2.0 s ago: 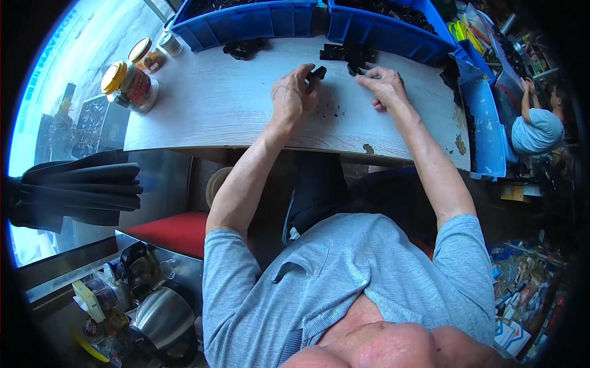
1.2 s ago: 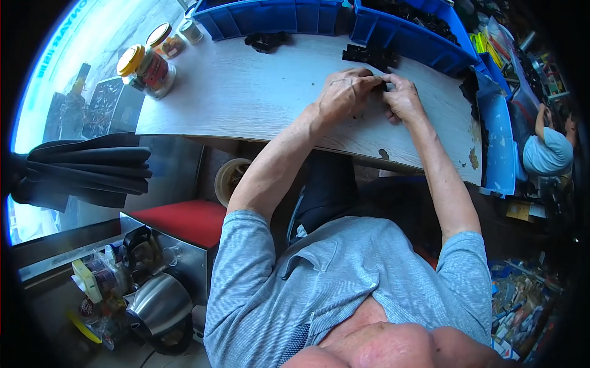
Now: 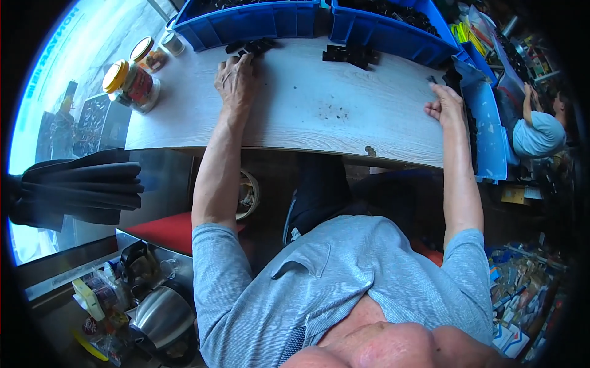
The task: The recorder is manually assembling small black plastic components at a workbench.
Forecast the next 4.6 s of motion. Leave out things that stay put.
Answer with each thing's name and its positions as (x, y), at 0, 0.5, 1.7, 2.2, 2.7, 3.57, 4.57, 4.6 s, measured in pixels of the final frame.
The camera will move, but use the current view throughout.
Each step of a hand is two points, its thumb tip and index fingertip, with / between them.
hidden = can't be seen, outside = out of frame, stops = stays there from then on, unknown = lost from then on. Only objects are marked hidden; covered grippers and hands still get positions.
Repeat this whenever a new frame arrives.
small black plastic insert: (244, 53) (283, 67) (354, 74) (361, 82) hidden hidden hidden hidden
black rectangular plastic housing: (358, 61) (358, 61) (361, 82) (365, 84) (364, 86) (369, 87) (360, 81) (362, 82)
left hand: (256, 63)/(251, 55) (277, 81)/(279, 71) (347, 78)/(349, 69) (355, 80)/(365, 75) (352, 85)/(365, 78) (350, 93)/(369, 80) (233, 46)/(228, 49) (236, 47)/(231, 50)
right hand: (428, 85)/(430, 84) (388, 75)/(392, 72) (364, 87)/(365, 75) (366, 90)/(365, 81) (368, 93)/(364, 82) (367, 92)/(363, 81) (363, 87)/(368, 82) (363, 87)/(368, 83)

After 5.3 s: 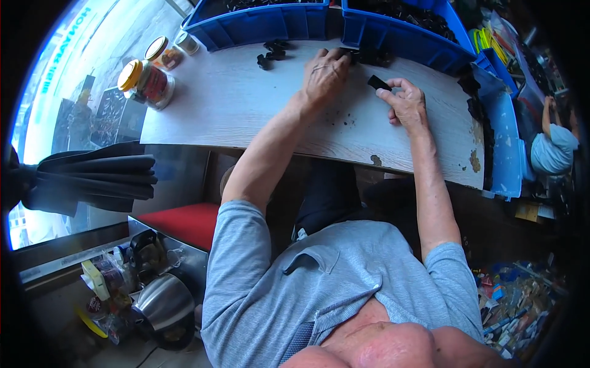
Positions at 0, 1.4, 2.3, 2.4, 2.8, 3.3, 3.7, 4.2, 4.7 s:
small black plastic insert: hidden (287, 82) (312, 88) (318, 86) (352, 72) (356, 80) (357, 81) hidden hidden
black rectangular plastic housing: (351, 57) (352, 75) (352, 75) (352, 75) (358, 76) (360, 82) (361, 83) (361, 83) (487, 120)
left hand: (347, 67)/(350, 56) (282, 88)/(282, 82) (305, 94)/(309, 82) (311, 92)/(314, 80) (344, 71)/(349, 62) (346, 81)/(356, 71) (346, 84)/(360, 74) (344, 93)/(356, 75) (362, 96)/(366, 75)
right hand: (380, 91)/(386, 86) (387, 85)/(393, 83) (452, 91)/(458, 92) (424, 86)/(431, 83) (363, 85)/(363, 70) (365, 87)/(364, 78) (365, 89)/(363, 79) (360, 92)/(361, 81) (485, 112)/(488, 116)

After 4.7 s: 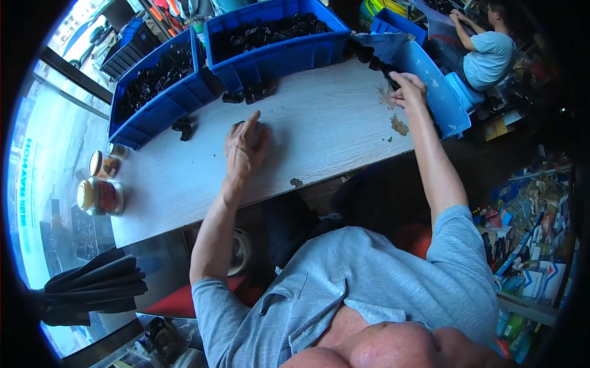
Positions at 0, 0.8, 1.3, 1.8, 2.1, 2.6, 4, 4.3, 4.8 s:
small black plastic insert: (186, 134) (186, 134) (186, 134) (193, 129) (198, 125) (208, 125) hidden hidden hidden
black rectangular plastic housing: hidden hidden hidden (270, 88) (270, 88) (272, 83) (279, 116) (279, 116) (283, 109)
left hand: (264, 133)/(258, 113) (284, 134)/(280, 118) (290, 130)/(284, 117) (207, 123)/(198, 116) (197, 136)/(193, 127) (209, 136)/(205, 122) (271, 126)/(277, 111) (270, 132)/(277, 109) (187, 128)/(187, 114)
right hand: (388, 74)/(395, 74) (341, 47)/(355, 38) (395, 66)/(411, 70) (365, 67)/(368, 65) (308, 84)/(313, 80) (272, 94)/(268, 77) (284, 122)/(278, 115) (282, 122)/(279, 114) (284, 115)/(291, 105)

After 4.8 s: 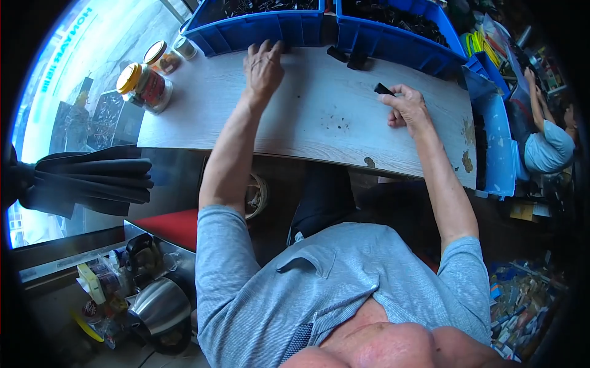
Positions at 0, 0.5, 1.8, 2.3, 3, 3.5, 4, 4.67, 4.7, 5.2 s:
black rectangular plastic housing: (383, 90) (459, 95) hidden hidden hidden hidden hidden hidden hidden hidden
small black plastic insert: (278, 57) (289, 61) (318, 78) (354, 83) hidden hidden hidden hidden hidden hidden
black rectangular plastic housing: (356, 61) (356, 61) (361, 76) (359, 83) (363, 84) (365, 80) hidden hidden hidden hidden
small black plastic insert: (284, 50) (284, 50) (284, 50) (284, 50) (284, 50) (299, 62) (315, 75) (318, 74) stops
left hand: (277, 58)/(284, 45) (291, 61)/(296, 47) (313, 85)/(315, 71) (345, 82)/(352, 72) (351, 90)/(362, 81) (303, 54)/(300, 41) (307, 85)/(313, 72) (309, 83)/(314, 71) (309, 82)/(315, 71) (311, 78)/(314, 68)
right hand: (381, 96)/(387, 91) (452, 93)/(455, 95) (368, 76)/(372, 74) (363, 92)/(363, 82) (369, 93)/(365, 82) (366, 90)/(372, 83) (438, 90)/(439, 90) (358, 67)/(361, 53) (356, 65)/(358, 53) (357, 74)/(361, 70)

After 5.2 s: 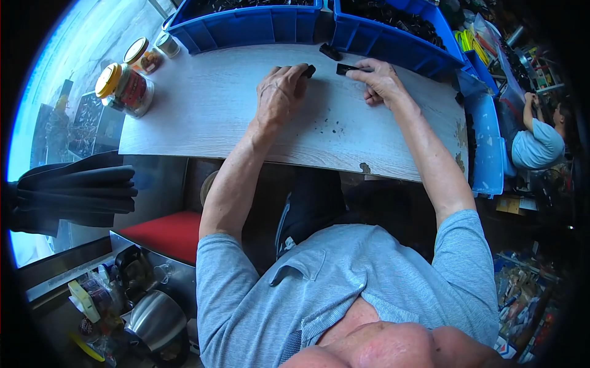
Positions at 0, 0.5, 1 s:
small black plastic insert: (309, 71) (340, 76) hidden
black rectangular plastic housing: (347, 70) (346, 76) (354, 82)
left hand: (301, 78)/(304, 67) (329, 75)/(340, 65) (337, 89)/(349, 76)
right hand: (349, 73)/(353, 69) (350, 85)/(349, 74) (352, 89)/(347, 78)

